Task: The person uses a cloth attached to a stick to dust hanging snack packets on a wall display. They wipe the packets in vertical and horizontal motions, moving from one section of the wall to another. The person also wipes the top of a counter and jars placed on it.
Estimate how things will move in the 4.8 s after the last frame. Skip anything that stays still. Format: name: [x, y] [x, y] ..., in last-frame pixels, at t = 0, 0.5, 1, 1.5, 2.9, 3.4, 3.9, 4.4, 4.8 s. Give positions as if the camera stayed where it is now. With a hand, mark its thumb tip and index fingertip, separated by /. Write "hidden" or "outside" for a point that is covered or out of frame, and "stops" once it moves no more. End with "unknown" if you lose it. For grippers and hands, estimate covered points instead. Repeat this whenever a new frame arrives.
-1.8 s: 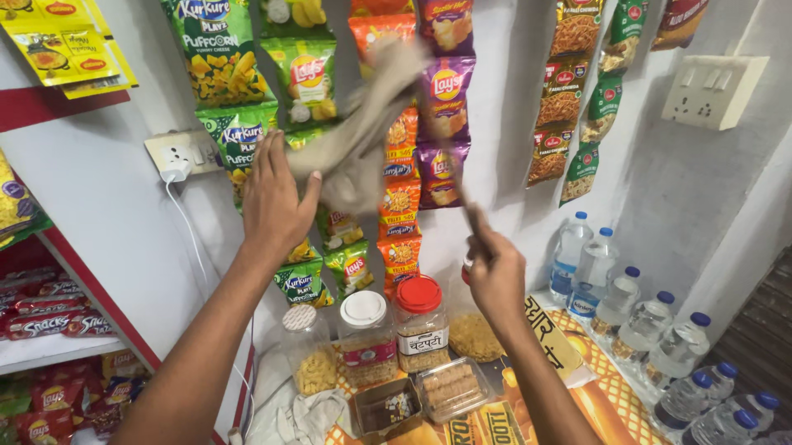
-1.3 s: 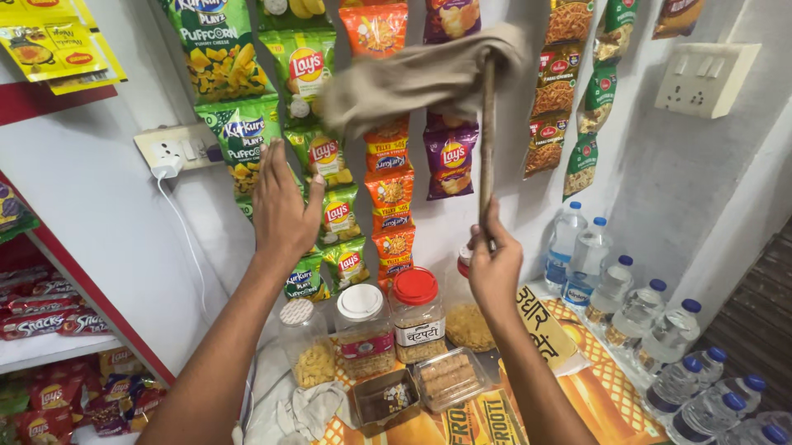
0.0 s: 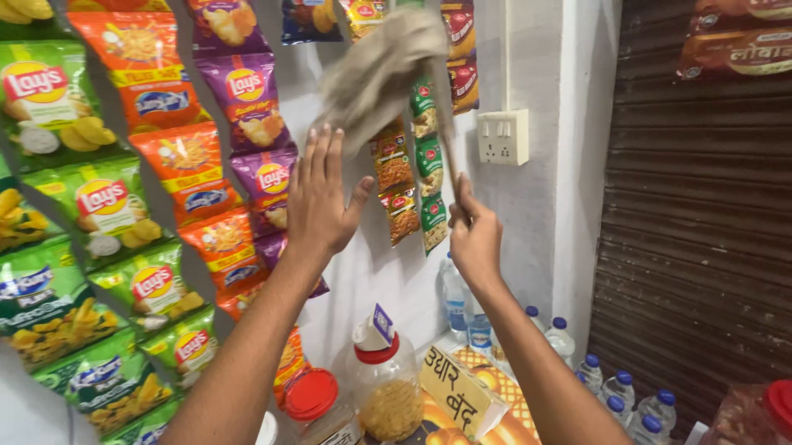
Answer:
wooden stick duster with beige cloth: [408, 74] [404, 65] outside outside outside outside outside outside [493, 35]
left hand: [371, 179]/[335, 131] [385, 145]/[348, 105] [377, 107]/[346, 62] [394, 56]/outside outside outside outside [441, 14]/outside [391, 27]/outside
right hand: [448, 214]/[450, 179] [475, 163]/[467, 132] [491, 73]/[488, 56] [493, 43]/[483, 12] outside outside outside outside [591, 105]/[565, 92]

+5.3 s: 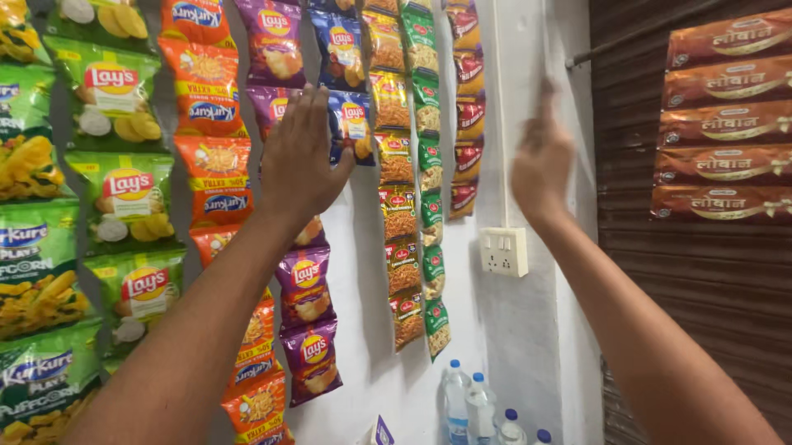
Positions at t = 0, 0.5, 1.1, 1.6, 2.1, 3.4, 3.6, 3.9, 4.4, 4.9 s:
wooden stick duster with beige cloth: [548, 56] [577, 2] outside outside [371, 92] [289, 309] [476, 323] [255, 322] [652, 411] [290, 370]
left hand: [349, 148]/[320, 91] [333, 148]/[301, 85] [333, 122]/[299, 47] [330, 81]/outside [325, 99]/[282, 23] [228, 422]/[164, 371] [195, 427]/[109, 378] outside/[53, 435] outside outside
right hand: [537, 132]/[549, 82] [556, 46]/outside [538, 28]/outside [492, 44]/outside [441, 167]/[426, 138] outside outside/[505, 425] outside outside outside

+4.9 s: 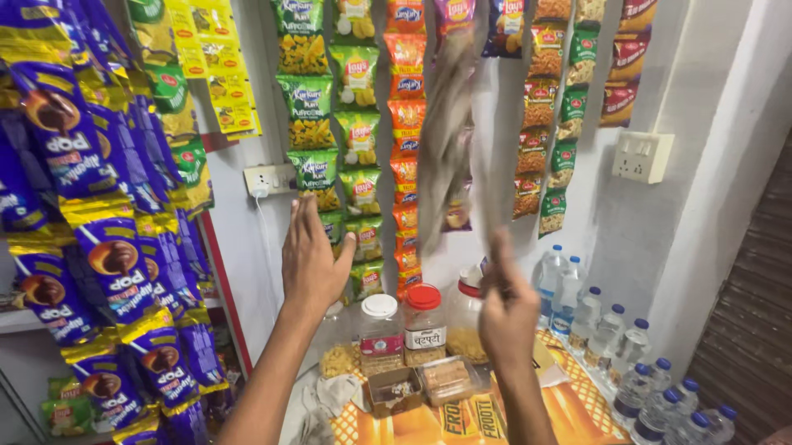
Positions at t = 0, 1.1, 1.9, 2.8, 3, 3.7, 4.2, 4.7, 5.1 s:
wooden stick duster with beige cloth: [458, 136] [341, 171] [405, 213] [522, 133] outside outside [598, 54] [562, 123] outside
left hand: [350, 236]/[309, 194] [293, 223]/[240, 176] [335, 216]/[298, 166] [394, 223]/[370, 173] [412, 219]/[394, 169] [471, 124]/[465, 48] [499, 128]/[484, 44] [530, 160]/[529, 99] [536, 141]/[528, 81]
right hand: [491, 284]/[503, 235] [384, 286]/[381, 270] [458, 278]/[450, 261] [563, 241]/[578, 199] [629, 230]/[681, 203] [644, 126]/[695, 93] [655, 125]/[648, 107] [617, 226]/[608, 213] [752, 130]/[791, 73]

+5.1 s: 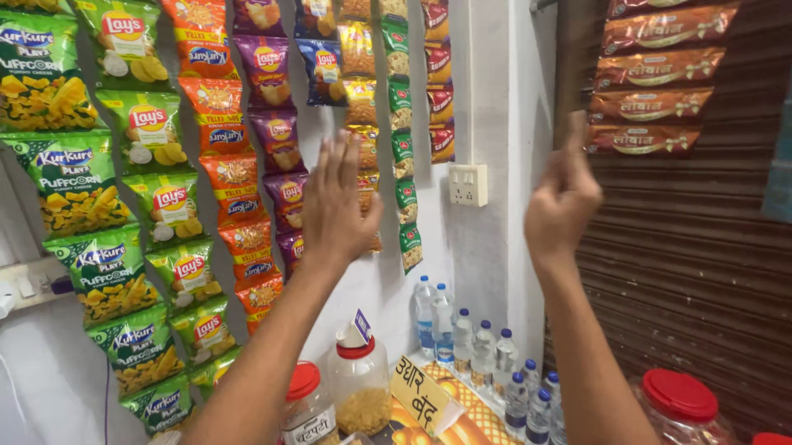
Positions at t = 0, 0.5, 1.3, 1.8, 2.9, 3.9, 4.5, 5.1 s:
wooden stick duster with beige cloth: [572, 80] [416, 252] [448, 204] hidden [495, 231] outside outside outside
left hand: [376, 195]/[352, 134] [370, 201]/[348, 151] [384, 171]/[367, 122] [366, 151]/[343, 95] [496, 239]/[472, 194] outside/[584, 406] outside/[623, 412] outside
right hand: [550, 167]/[564, 119] [489, 259]/[475, 250] [487, 207]/[483, 197] [500, 137]/[496, 131] [573, 295]/[571, 266] outside outside outside

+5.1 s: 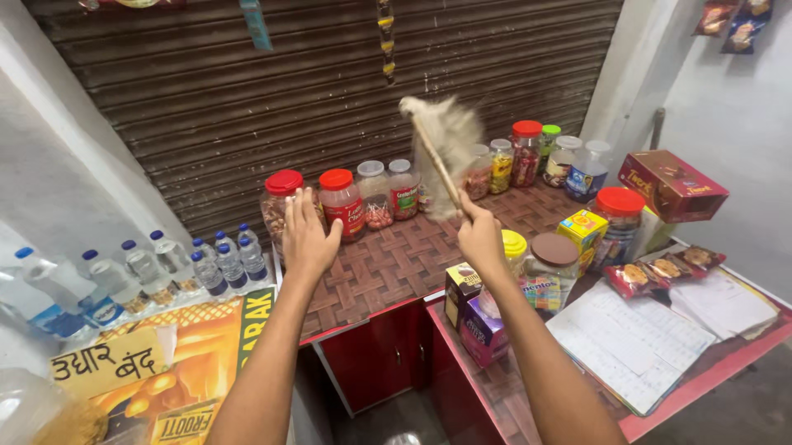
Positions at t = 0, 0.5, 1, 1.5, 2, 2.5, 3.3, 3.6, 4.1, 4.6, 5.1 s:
wooden stick duster with beige cloth: [439, 146] [623, 67] [414, 113] [407, 182] outside [508, 142] [636, 115] [534, 192] [521, 193] [520, 222] [520, 222]
left hand: [339, 222]/[304, 188] [334, 186]/[302, 142] [338, 200]/[305, 159] [362, 197]/[334, 156] [396, 150]/[367, 111] [416, 134]/[396, 97] [444, 135]/[435, 102] [440, 151]/[430, 122] [430, 166]/[418, 143] [426, 134]/[416, 120] [409, 104]/[405, 86]
right hand: [465, 209]/[463, 186] [503, 177]/[531, 159] [454, 189]/[455, 157] [438, 223]/[436, 217] [553, 142]/[580, 125] [534, 170]/[528, 166] [560, 158]/[577, 148] [503, 195]/[501, 189] [463, 168]/[484, 167] [448, 123]/[463, 124] [413, 98]/[441, 79]

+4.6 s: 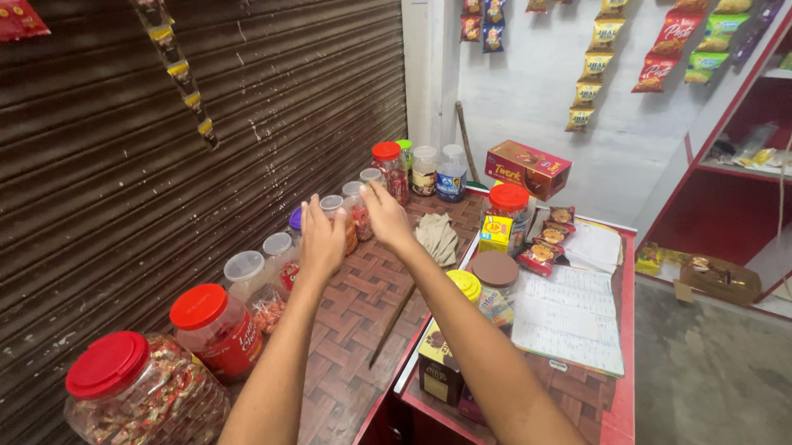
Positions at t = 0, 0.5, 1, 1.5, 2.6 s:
left hand: [341, 211]/[313, 196] [332, 193]/[304, 165] [358, 213]/[314, 171] [383, 324]/[292, 289] outside
right hand: [365, 189]/[373, 181] [333, 182]/[354, 145] [354, 220]/[368, 140] [379, 333]/[387, 214] outside

